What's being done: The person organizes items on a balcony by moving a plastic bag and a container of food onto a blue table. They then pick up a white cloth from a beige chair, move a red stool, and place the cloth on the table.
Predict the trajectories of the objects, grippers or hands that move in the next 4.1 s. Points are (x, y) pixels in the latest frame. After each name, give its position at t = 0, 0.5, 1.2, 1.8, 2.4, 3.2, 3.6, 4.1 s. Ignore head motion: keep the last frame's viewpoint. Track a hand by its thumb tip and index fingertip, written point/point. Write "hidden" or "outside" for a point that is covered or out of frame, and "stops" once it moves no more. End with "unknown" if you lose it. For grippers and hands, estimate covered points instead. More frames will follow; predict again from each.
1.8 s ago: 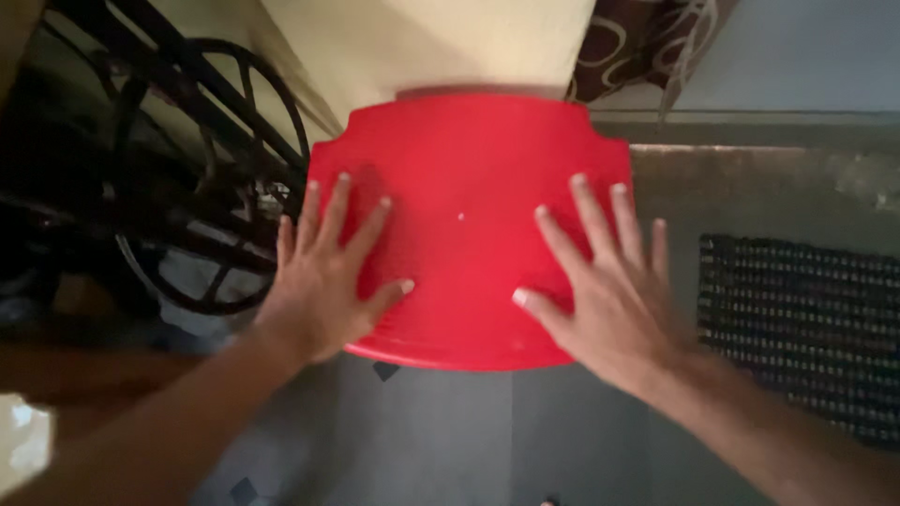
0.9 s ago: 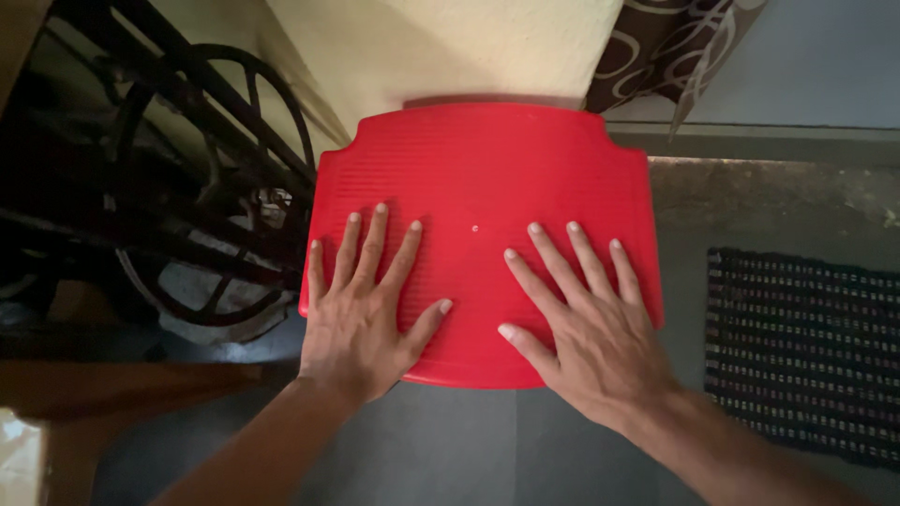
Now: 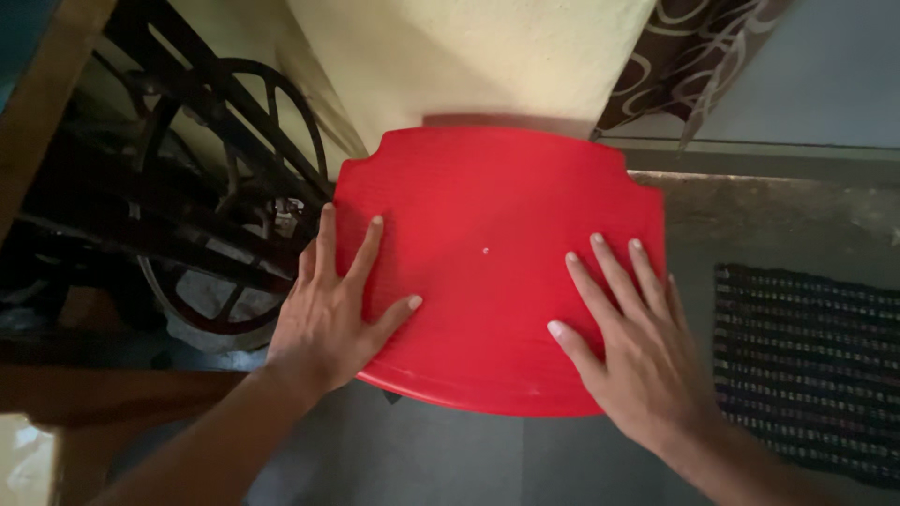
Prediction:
red plastic stool: (489, 264) (489, 258) (472, 239) stops
left hand: (417, 302)/(375, 209) (420, 298)/(372, 211) (669, 280)/(533, 9) unknown
right hand: (554, 329)/(575, 251) (559, 328)/(576, 245) (659, 350)/(761, 59) unknown

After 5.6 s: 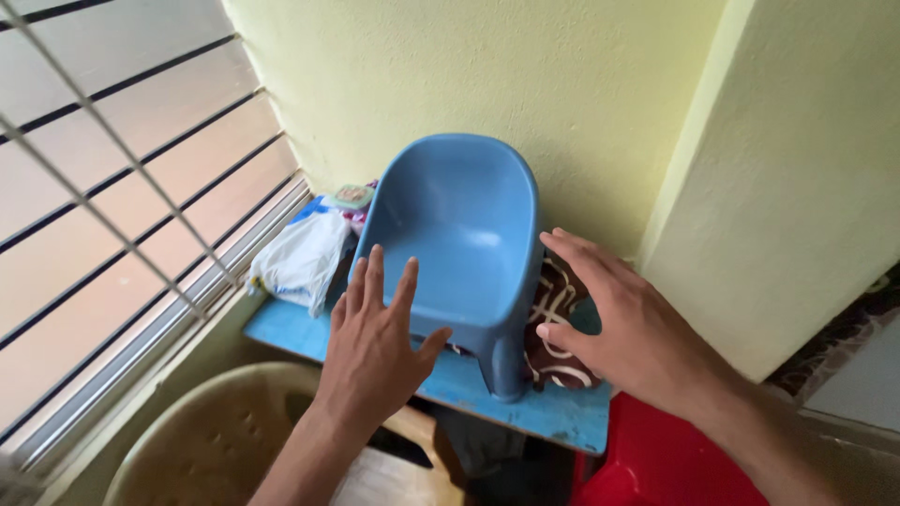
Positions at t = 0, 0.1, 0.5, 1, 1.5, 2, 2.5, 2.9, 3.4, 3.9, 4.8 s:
left hand: (447, 333)/(412, 254) (440, 320)/(410, 242) (434, 277)/(412, 210) (439, 223)/(411, 167) (443, 231)/(416, 180) (433, 235)/(414, 176) (407, 253)/(383, 203) (335, 312)/(303, 266) (260, 454)/(217, 406) outside outside
right hand: (540, 331)/(547, 228) (526, 309)/(535, 213) (503, 265)/(514, 190) (496, 201)/(498, 137) (499, 194)/(489, 139) (503, 182)/(491, 144) (493, 186)/(480, 137) (386, 256)/(370, 204) (337, 362)/(310, 314) (343, 454)/(306, 408) outside/(333, 491)

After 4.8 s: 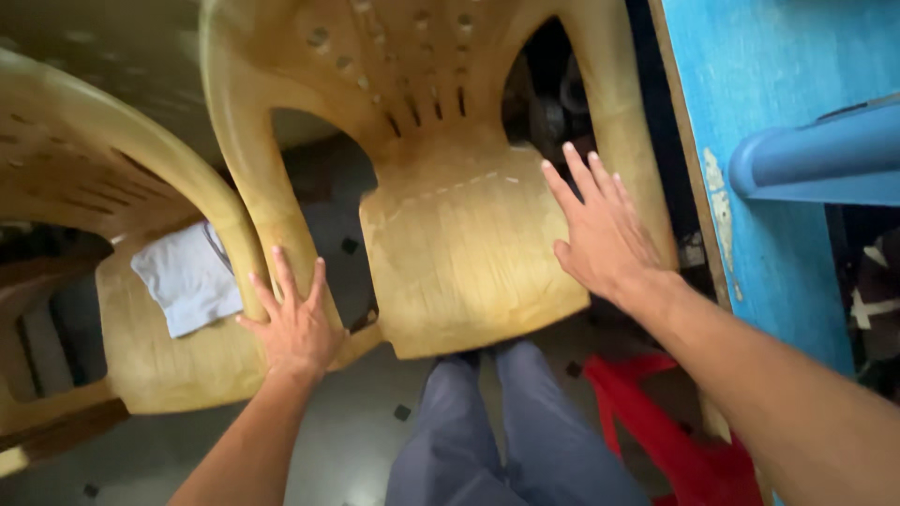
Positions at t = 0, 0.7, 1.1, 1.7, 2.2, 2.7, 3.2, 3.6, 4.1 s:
left hand: (337, 332)/(317, 260) (337, 324)/(311, 252) (324, 327)/(313, 262) (322, 378)/(326, 311) (292, 362)/(324, 315) (294, 360)/(330, 312) (303, 364)/(332, 323) (326, 311)/(228, 262) (334, 321)/(245, 272)
right hand: (557, 246)/(547, 163) (609, 248)/(612, 238) (608, 271)/(620, 271) (606, 267)/(620, 265) (611, 274)/(612, 260) (615, 274)/(613, 258) (624, 272)/(619, 253) (607, 235)/(627, 154) (615, 223)/(646, 134)

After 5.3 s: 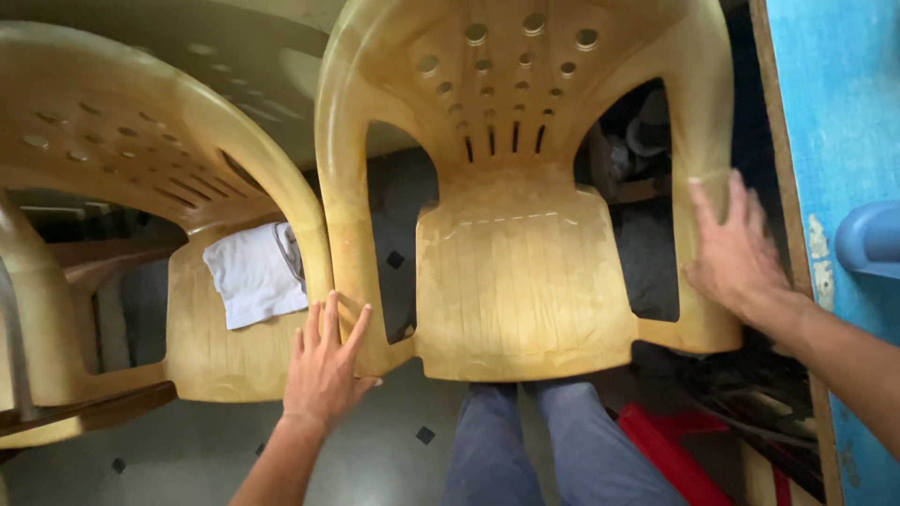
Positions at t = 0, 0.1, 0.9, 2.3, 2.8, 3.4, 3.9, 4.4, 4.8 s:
beige plastic armchair: (515, 212) (515, 212) (515, 212) (515, 212) (525, 197) (519, 175) (507, 159) (506, 154) (507, 146)
left hand: (378, 381)/(369, 300) (388, 336)/(357, 260) (359, 270)/(328, 191) outside outside outside (190, 71)/outside (170, 65)/outside (191, 63)/(45, 51)
right hand: (684, 262)/(696, 170) (673, 236)/(667, 149) (666, 222)/(671, 218) outside outside outside outside outside outside

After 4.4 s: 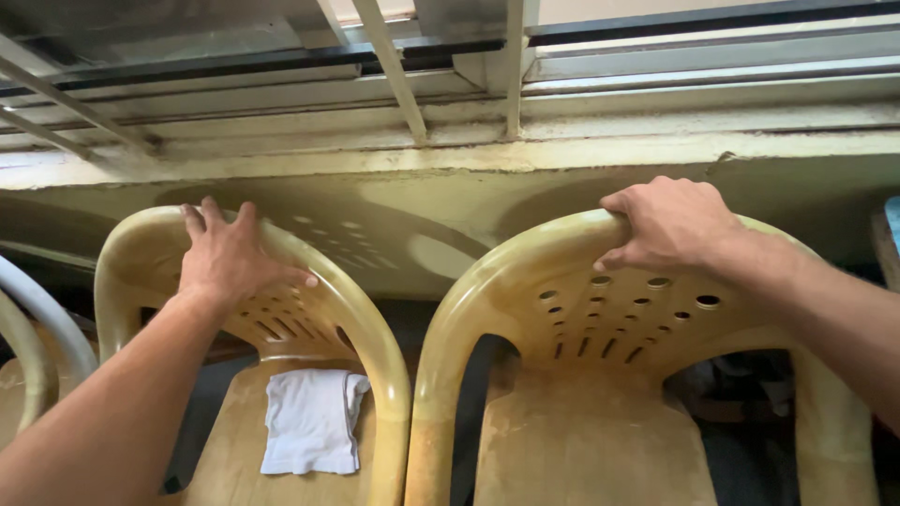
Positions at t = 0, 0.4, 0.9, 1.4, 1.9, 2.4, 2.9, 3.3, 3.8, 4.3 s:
beige plastic armchair: (588, 401) (593, 399) (594, 404) (594, 411) (599, 432) (591, 423) (585, 431) stops
left hand: (314, 288)/(248, 211) (330, 284)/(213, 252) (355, 265)/(243, 254) (479, 498)/(402, 433) outside outside outside (449, 501)/(364, 443) (452, 494)/(371, 434) (458, 466)/(379, 430)
right hand: (599, 274)/(609, 217) (599, 273)/(608, 218) (599, 271)/(611, 220) (592, 273)/(614, 233) (604, 292)/(618, 241) (602, 299)/(624, 248) (590, 297)/(601, 226) (594, 291)/(604, 221) (601, 286)/(620, 209) (596, 290)/(612, 221)

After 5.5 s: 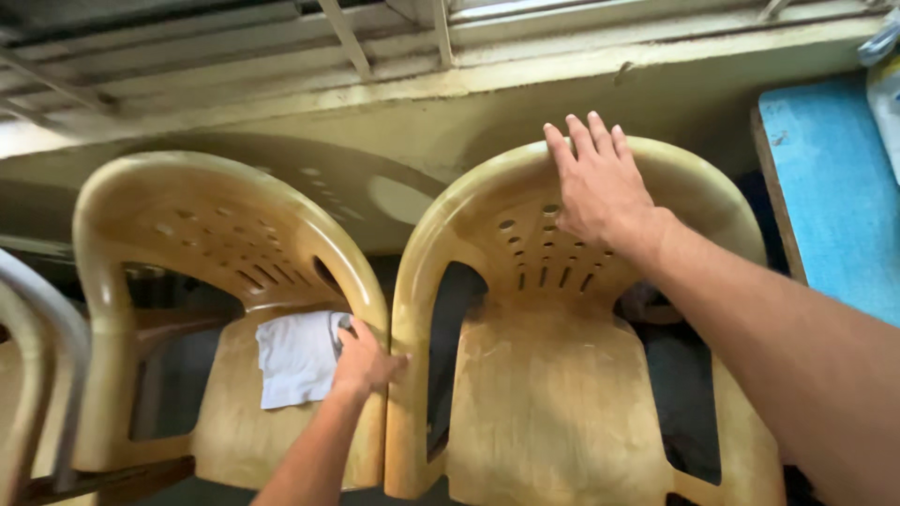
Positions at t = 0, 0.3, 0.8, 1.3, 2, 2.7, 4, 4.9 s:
white folded cloth: (300, 358) (300, 358) (300, 358) (300, 358) (300, 358) (300, 358) (300, 358) (345, 347)
left hand: (411, 355)/(355, 319) (454, 352)/(419, 299) (534, 345)/(479, 261) (456, 433)/(412, 361) (467, 420)/(408, 343) (393, 420)/(339, 370) (352, 350)/(307, 332) (376, 367)/(324, 321)
right hand: (562, 215)/(557, 125) (568, 235)/(569, 136) (678, 380)/(693, 266) (641, 407)/(651, 318) (597, 406)/(604, 313) (432, 441)/(421, 355) (341, 350)/(313, 319) (375, 359)/(336, 331)

